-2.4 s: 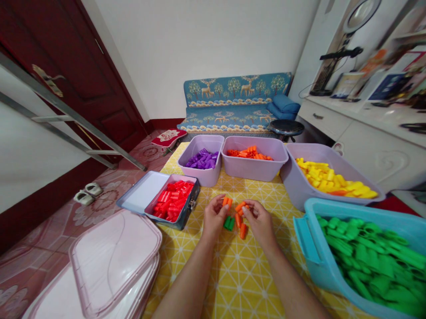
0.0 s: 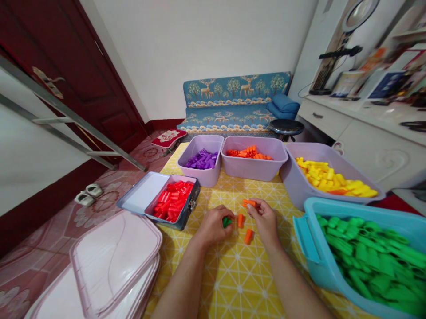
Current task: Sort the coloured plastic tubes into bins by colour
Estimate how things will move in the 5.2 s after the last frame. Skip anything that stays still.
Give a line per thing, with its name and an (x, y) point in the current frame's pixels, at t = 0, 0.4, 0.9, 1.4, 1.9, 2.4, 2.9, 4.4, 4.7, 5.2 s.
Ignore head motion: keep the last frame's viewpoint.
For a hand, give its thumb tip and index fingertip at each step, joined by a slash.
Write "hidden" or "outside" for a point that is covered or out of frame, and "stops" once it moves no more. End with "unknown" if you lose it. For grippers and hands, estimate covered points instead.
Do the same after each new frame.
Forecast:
green plastic tubes: (227, 222) (225, 221) (220, 214) (220, 214) (231, 212) hidden hidden hidden hidden hidden
orange plastic tube: (240, 221) (240, 221) (240, 221) (240, 221) (240, 221) (240, 221) (242, 226) (219, 209) (222, 210) (222, 211)
orange plastic tube: (248, 237) (248, 237) (248, 237) (248, 237) (248, 237) (248, 237) (248, 226) (239, 207) (239, 206) (237, 221)
left hand: (230, 225)/(236, 221) (231, 221)/(234, 221) (218, 199)/(216, 212) (217, 198)/(218, 210) (227, 204)/(230, 209) (234, 209)/(235, 214) (253, 239)/(254, 222) (197, 195)/(219, 189) (200, 195)/(220, 188) (211, 197)/(221, 195)
right hand: (248, 204)/(250, 201) (248, 205)/(248, 201) (245, 204)/(243, 197) (253, 195)/(259, 178) (235, 213)/(233, 207) (357, 215)/(323, 191) (262, 198)/(253, 199) (246, 204)/(239, 204) (245, 204)/(240, 202) (234, 213)/(233, 215)

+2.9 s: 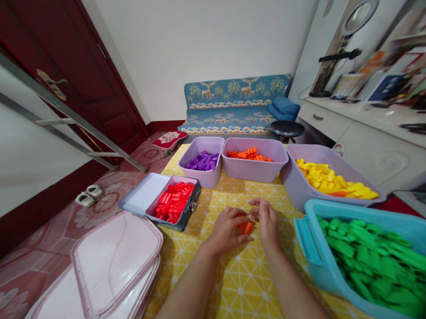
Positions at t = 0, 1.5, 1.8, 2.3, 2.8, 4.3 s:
orange plastic tube: (242, 227) (220, 211) (222, 211) (223, 213) (220, 214) (224, 211)
orange plastic tube: (248, 228) (240, 209) (240, 208) (238, 222) (256, 155) hidden
left hand: (254, 241)/(254, 224) (198, 196)/(219, 190) (200, 196)/(220, 189) (212, 198)/(222, 196) (210, 198)/(212, 208) (212, 200)/(220, 193)
right hand: (262, 200)/(254, 201) (246, 205)/(240, 205) (246, 205)/(241, 203) (235, 214)/(233, 216) (260, 166)/(259, 156) (226, 213)/(232, 200)

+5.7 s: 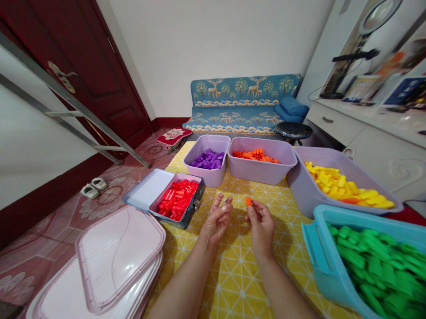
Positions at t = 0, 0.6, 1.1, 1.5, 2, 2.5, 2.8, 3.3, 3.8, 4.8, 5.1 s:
orange plastic tube: (249, 202) (248, 202) (247, 202) (241, 203) (271, 146) hidden hidden hidden hidden hidden hidden
left hand: (226, 207)/(222, 196) (227, 207)/(223, 199) (228, 207)/(225, 199) (219, 199)/(218, 205) (220, 200)/(220, 200) (233, 205)/(232, 200) (237, 203)/(237, 193) (215, 161)/(215, 163) (217, 164)/(222, 167) (117, 259)/(130, 237) (109, 243)/(115, 231)
right hand: (251, 206)/(252, 202) (251, 207)/(252, 202) (250, 207)/(251, 202) (243, 208)/(243, 202) (260, 171)/(265, 162) (241, 212)/(236, 205) (240, 212)/(236, 209) stops

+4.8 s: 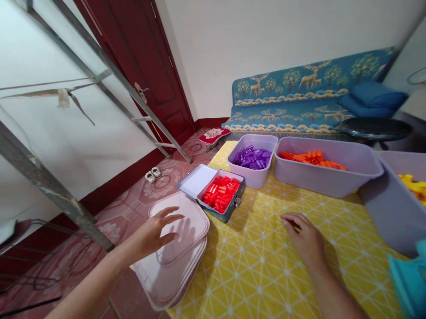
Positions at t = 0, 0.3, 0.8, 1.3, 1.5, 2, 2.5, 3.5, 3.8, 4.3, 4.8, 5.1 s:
blue tin box of red tubes: (221, 196) (221, 196) (221, 195) (224, 199) (224, 199) (224, 196) (232, 200) (303, 218) (307, 224) stops
lilac bin of purple tubes: (252, 159) (252, 159) (252, 159) (252, 159) (252, 159) (252, 159) (252, 159) (252, 159) (252, 159) (249, 165) (243, 181) (243, 181)
left hand: (175, 232)/(183, 218) (169, 218)/(173, 210) (187, 183)/(184, 182) (185, 188)/(184, 178) (187, 188)/(185, 179) (221, 222)/(226, 213) (232, 213)/(227, 187) (254, 253)/(266, 222) (183, 234)/(186, 217) (158, 235)/(149, 222) (166, 235)/(161, 222) (169, 235)/(166, 225)
right hand: (286, 220)/(282, 218) (286, 221)/(282, 218) (286, 221)/(282, 219) (266, 216)/(264, 205) (230, 209)/(239, 187) (261, 206)/(261, 197) (241, 210)/(250, 195) (301, 229)/(307, 208) (252, 195)/(255, 176) (254, 179)/(249, 179) (197, 246)/(196, 233) (184, 259)/(182, 259)

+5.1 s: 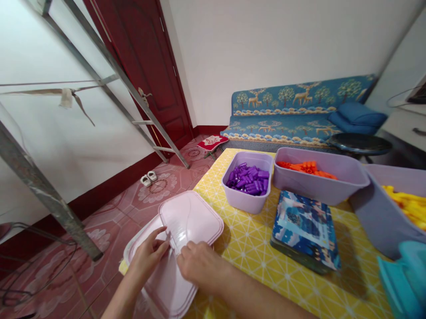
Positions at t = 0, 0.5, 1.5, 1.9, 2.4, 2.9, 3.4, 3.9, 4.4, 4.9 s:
lilac bin of purple tubes: (248, 182) (248, 182) (248, 182) (248, 182) (248, 182) (248, 182) (248, 182) (248, 182) (254, 188) (270, 180)
small pale pink lid: (190, 222) (198, 224) (244, 164) (250, 171) (256, 172) (252, 171) (248, 178) (248, 178) (248, 179) (246, 184)
left hand: (172, 239)/(168, 229) (176, 233)/(171, 226) (221, 166)/(206, 155) (233, 173)/(231, 167) (234, 171)/(232, 167) (230, 171)/(231, 174) (227, 180)/(229, 177) (227, 179)/(226, 170) (228, 175)/(225, 167) (260, 166)/(263, 158)
right hand: (187, 264)/(185, 263) (210, 252)/(206, 249) (257, 192)/(261, 196) (279, 187)/(274, 194) (269, 172)/(266, 168) (267, 181)/(270, 184) (267, 193)/(267, 199) (268, 192)/(264, 191) (265, 193)/(270, 180) (267, 194)/(270, 177)

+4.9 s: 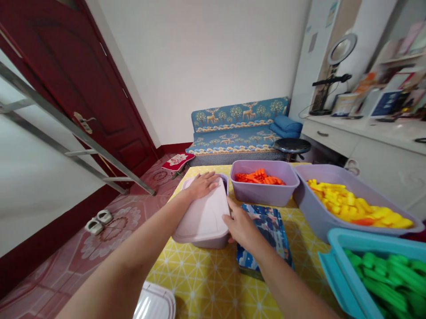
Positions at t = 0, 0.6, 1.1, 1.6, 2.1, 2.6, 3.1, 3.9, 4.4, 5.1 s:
lilac bin of purple tubes: (206, 217) (218, 207) (224, 203) (225, 202) (215, 206) (202, 214) (200, 213) (177, 228) (175, 228) (172, 224)
small pale pink lid: (203, 211) (206, 207) (208, 208) (209, 208) (208, 206) (203, 206) (205, 204) (180, 216) (184, 218) (185, 218)
left hand: (218, 185)/(220, 176) (221, 176)/(224, 173) (228, 175)/(223, 176) (227, 174)/(224, 177) (227, 173)/(224, 177) (194, 182)/(194, 180) (197, 180)/(196, 175) (183, 186)/(181, 185) (180, 186)/(179, 185) (183, 185)/(180, 186)
right hand: (225, 216)/(226, 196) (230, 213)/(231, 200) (229, 215)/(231, 199) (227, 212)/(233, 197) (229, 212)/(232, 197) (228, 212)/(228, 198) (231, 210)/(232, 196) (204, 204)/(212, 196) (209, 189)/(209, 193) (208, 187)/(207, 187)

